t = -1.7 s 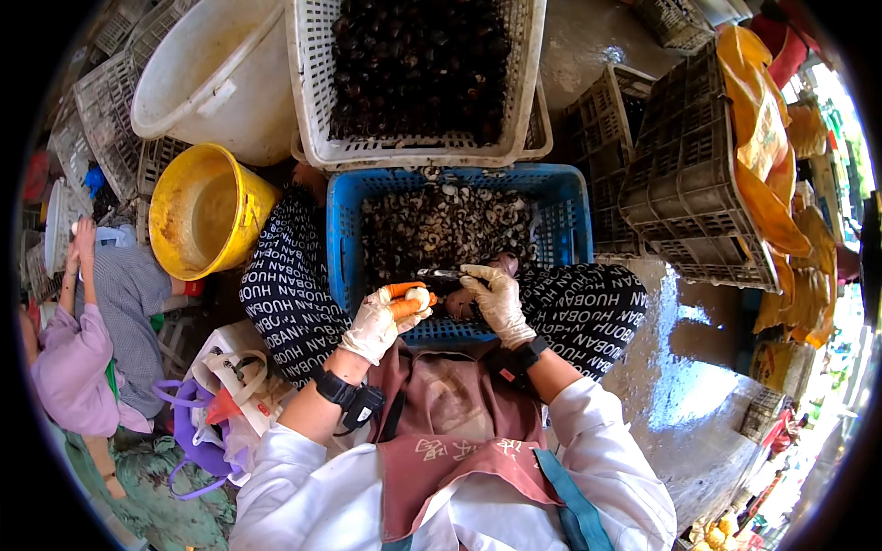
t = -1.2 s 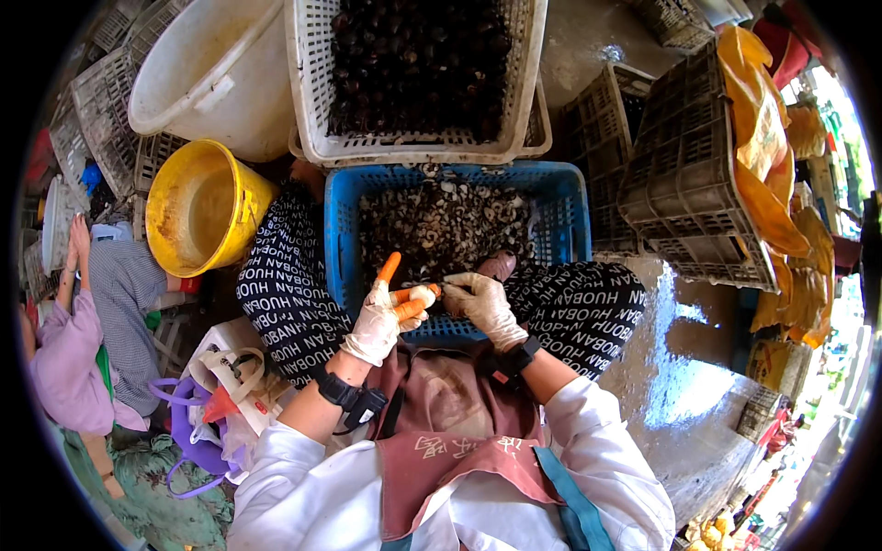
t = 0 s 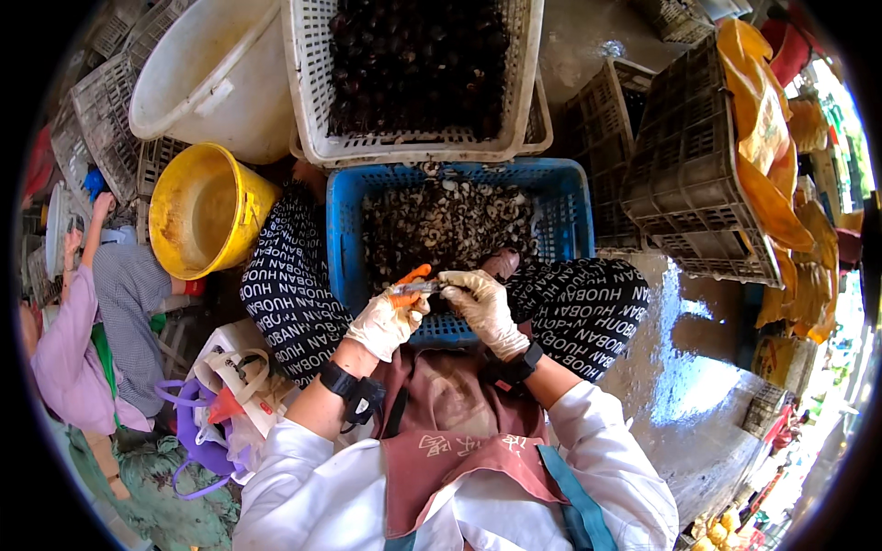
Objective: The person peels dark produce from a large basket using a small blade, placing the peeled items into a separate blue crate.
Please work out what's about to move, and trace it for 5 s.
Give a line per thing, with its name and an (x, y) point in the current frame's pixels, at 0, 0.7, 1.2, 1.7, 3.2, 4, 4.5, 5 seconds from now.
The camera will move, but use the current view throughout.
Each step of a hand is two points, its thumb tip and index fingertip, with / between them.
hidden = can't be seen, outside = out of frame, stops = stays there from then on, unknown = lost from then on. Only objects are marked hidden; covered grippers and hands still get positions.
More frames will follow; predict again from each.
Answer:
small peeling knife: (419, 288) (443, 268) (437, 276) (430, 282) hidden (453, 241) (422, 273) (422, 288)
water chestnut: hidden hidden hidden hidden hidden (412, 229) (412, 286) (413, 293)
left hand: (413, 292)/(425, 274) (413, 294)/(422, 277) (414, 294)/(422, 274) (410, 293)/(420, 275) (477, 136)/(472, 124) (428, 246)/(425, 211) (433, 302)/(430, 283) (428, 305)/(428, 286)
right hand: (452, 287)/(453, 273) (463, 279)/(464, 266) (457, 281)/(458, 268) (453, 286)/(452, 273) (486, 258)/(477, 263) (471, 254)/(464, 251) (455, 275)/(454, 267) (448, 287)/(445, 277)

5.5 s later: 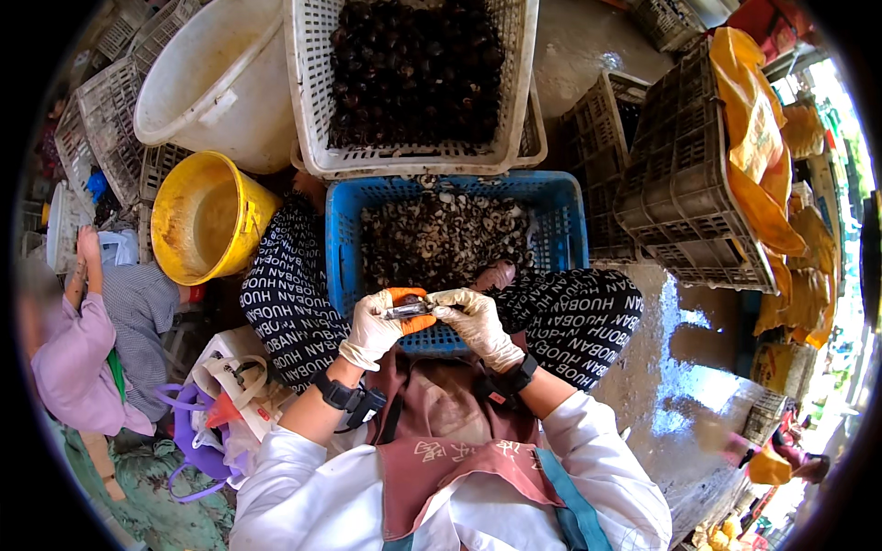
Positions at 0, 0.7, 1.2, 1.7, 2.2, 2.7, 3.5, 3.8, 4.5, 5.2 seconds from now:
small peeling knife: (411, 310) (436, 279) (433, 289) (423, 307) (430, 296) (417, 318) (429, 263) (405, 267) (429, 295) (406, 273)
water chestnut: (411, 304) (413, 310) (399, 295) (408, 317) (398, 305) (412, 329) (423, 294) (417, 296) (395, 292) (416, 300)
left hand: (429, 320)/(423, 296) (422, 323)/(421, 300) (399, 300)/(407, 284) (418, 336)/(424, 315) (405, 320)/(410, 295) (419, 341)/(426, 322) (436, 313)/(426, 282) (426, 313)/(416, 289) (411, 308)/(407, 276) (431, 312)/(424, 288)
right hand: (436, 309)/(434, 300) (459, 284)/(458, 277) (462, 293)/(460, 280) (444, 306)/(439, 298) (458, 299)/(454, 283) (441, 313)/(434, 304) (443, 281)/(437, 285) (428, 280)/(425, 282) (457, 297)/(459, 288) (435, 280)/(436, 273)

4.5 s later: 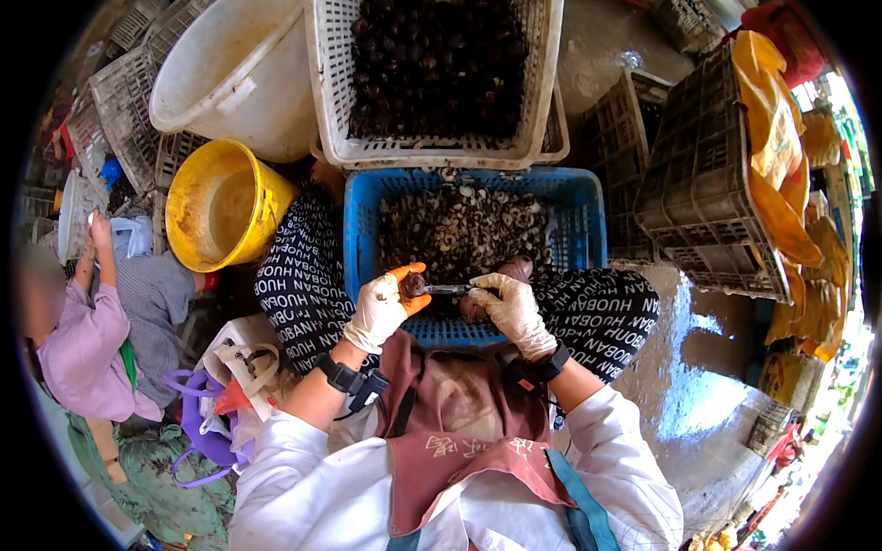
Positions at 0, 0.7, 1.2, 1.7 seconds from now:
small peeling knife: (446, 289) (424, 266) (460, 283) (450, 280)
water chestnut: (412, 285) (433, 293) stops
left hand: (428, 302)/(425, 269) (448, 306)/(442, 282) (444, 314)/(440, 290) (447, 314)/(439, 289)
right hand: (475, 292)/(477, 283) (452, 274)/(453, 267) (475, 285)/(476, 277) (469, 291)/(470, 281)

